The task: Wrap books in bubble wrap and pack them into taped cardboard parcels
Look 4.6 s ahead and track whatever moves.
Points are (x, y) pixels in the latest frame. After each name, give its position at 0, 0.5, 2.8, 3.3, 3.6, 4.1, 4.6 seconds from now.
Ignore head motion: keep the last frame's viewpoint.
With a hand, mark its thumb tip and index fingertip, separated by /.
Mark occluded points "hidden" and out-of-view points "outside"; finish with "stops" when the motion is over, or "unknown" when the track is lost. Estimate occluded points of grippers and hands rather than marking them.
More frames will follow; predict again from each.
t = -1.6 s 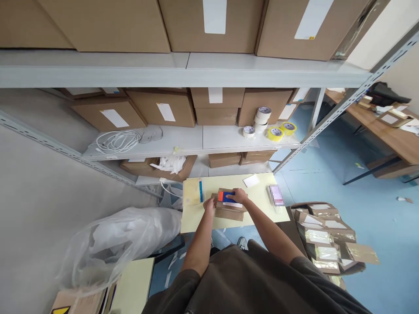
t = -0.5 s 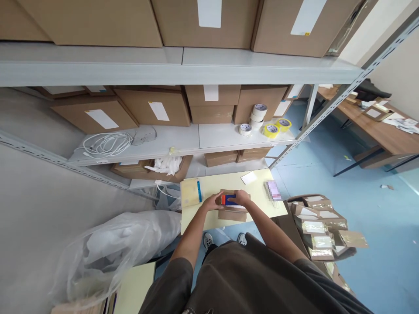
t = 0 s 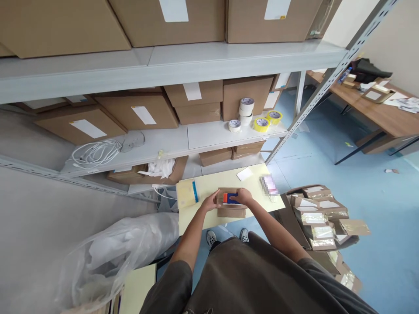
small cardboard box: (231, 204) (237, 200) (238, 196) (229, 196) (227, 191) (230, 192) (234, 196)
blue and orange tape dispenser: (231, 198) (262, 197) stops
left hand: (220, 207)/(219, 191) (222, 206)/(220, 190) (219, 189)/(215, 191) (222, 205)/(212, 197) (220, 198)/(212, 193) (214, 203)/(205, 191) (230, 207)/(219, 192)
right hand: (230, 198)/(236, 197) (260, 196)/(267, 197) (246, 186)/(247, 190) (242, 200)/(242, 192) (243, 194)/(242, 186) (249, 195)/(248, 183) (241, 203)/(238, 186)

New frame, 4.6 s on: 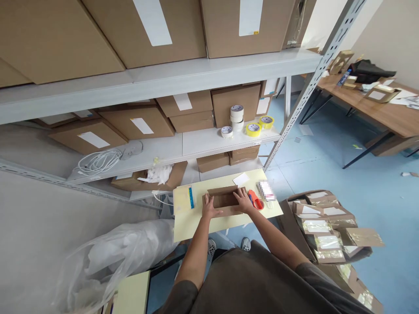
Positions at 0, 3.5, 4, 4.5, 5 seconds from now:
yellow book with blue stripe: (185, 200) (155, 204) (174, 199) (231, 185) (226, 200)
left hand: (224, 213)/(215, 198) (161, 211)/(159, 204) (186, 203)/(176, 198) (220, 198)/(218, 192) (225, 211)/(210, 194)

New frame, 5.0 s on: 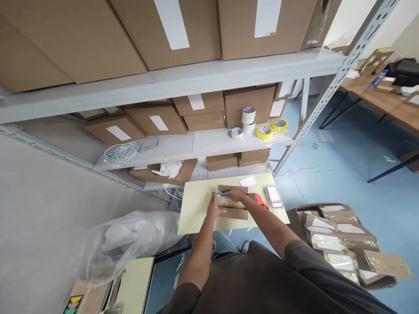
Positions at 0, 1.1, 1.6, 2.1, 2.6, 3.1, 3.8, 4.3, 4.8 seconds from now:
small cardboard box: (232, 203) (233, 196) (223, 197) (225, 198) (223, 200) (223, 199) (225, 201) (222, 202) (222, 204)
blue and orange tape dispenser: (260, 201) (260, 201) (260, 201) (260, 201) (263, 206) (258, 200) (234, 191) (231, 199) (226, 199)
left hand: (227, 211)/(215, 192) (223, 205)/(218, 194) (218, 207)/(213, 198) (219, 199)/(218, 186) (222, 205)/(218, 195) (222, 204)/(216, 195) (219, 206)/(218, 197) (218, 199)/(219, 195) (217, 192)/(218, 195)
right hand: (230, 200)/(223, 194) (246, 200)/(250, 191) (230, 209)/(231, 197) (236, 204)/(238, 189) (250, 201)/(251, 192) (257, 205)/(257, 206) (237, 198)/(237, 197) (232, 203)/(232, 202) (227, 202)/(230, 201)

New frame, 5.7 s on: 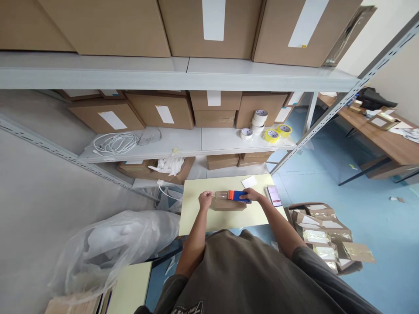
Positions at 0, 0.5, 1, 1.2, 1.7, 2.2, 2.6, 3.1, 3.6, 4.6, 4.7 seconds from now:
small cardboard box: (228, 203) (228, 203) (230, 201) (230, 200) (230, 199) (218, 196) (202, 196) (234, 199) (236, 196) (229, 200) (236, 201)
blue and orange tape dispenser: (238, 196) (232, 197) (231, 197) (231, 196) (255, 196) (236, 194) (206, 190) (241, 194) (267, 200) (232, 196) (240, 198)
left hand: (211, 192)/(213, 196) (211, 196)/(211, 200) (215, 196)/(215, 198) (217, 194)/(218, 197) (218, 194)/(217, 195) (203, 192)/(205, 195) (194, 189)/(197, 190) (225, 191)/(226, 192) (226, 188)/(227, 192) (219, 194)/(216, 193) (226, 195)/(223, 195)
right hand: (239, 197)/(245, 197) (234, 200)/(237, 197) (232, 200)/(235, 196) (230, 199)/(235, 197) (251, 196)/(260, 197) (235, 193)/(243, 196) (205, 191)/(212, 189) (238, 196)/(245, 195) (265, 199)/(273, 202) (229, 199)/(236, 196) (237, 201)/(244, 199)

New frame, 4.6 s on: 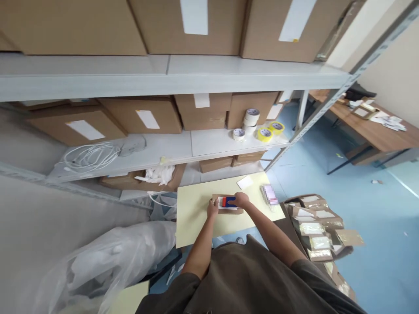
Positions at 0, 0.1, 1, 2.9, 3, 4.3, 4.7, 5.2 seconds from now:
small cardboard box: (227, 205) (234, 205) (224, 201) (219, 202) (219, 201) (220, 192) stops
blue and orange tape dispenser: (230, 201) (238, 203) (236, 199) (247, 206) stops
right hand: (227, 205)/(234, 201) (236, 207)/(242, 203) (238, 202)/(244, 201) (235, 201)/(232, 203) unknown

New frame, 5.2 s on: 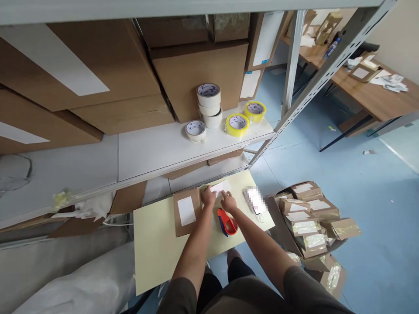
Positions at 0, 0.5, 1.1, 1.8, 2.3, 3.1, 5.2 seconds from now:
folded strip of white labels: (221, 188) (224, 191) (237, 185) (232, 185) stops
single white shipping label: hidden hidden (223, 190) (224, 209) (189, 209) (199, 226) (39, 301)
left hand: (214, 191)/(212, 186) (221, 194)/(220, 191) (227, 187)/(224, 187) (221, 217)/(219, 216) (185, 216)/(185, 213) (202, 223)/(189, 212) outside/(37, 309)
right hand: (222, 201)/(220, 191) (227, 191)/(227, 190) (249, 187)/(249, 189) (221, 205)/(220, 195) (210, 225)/(209, 225) (215, 235)/(216, 236) (81, 220)/(94, 213)

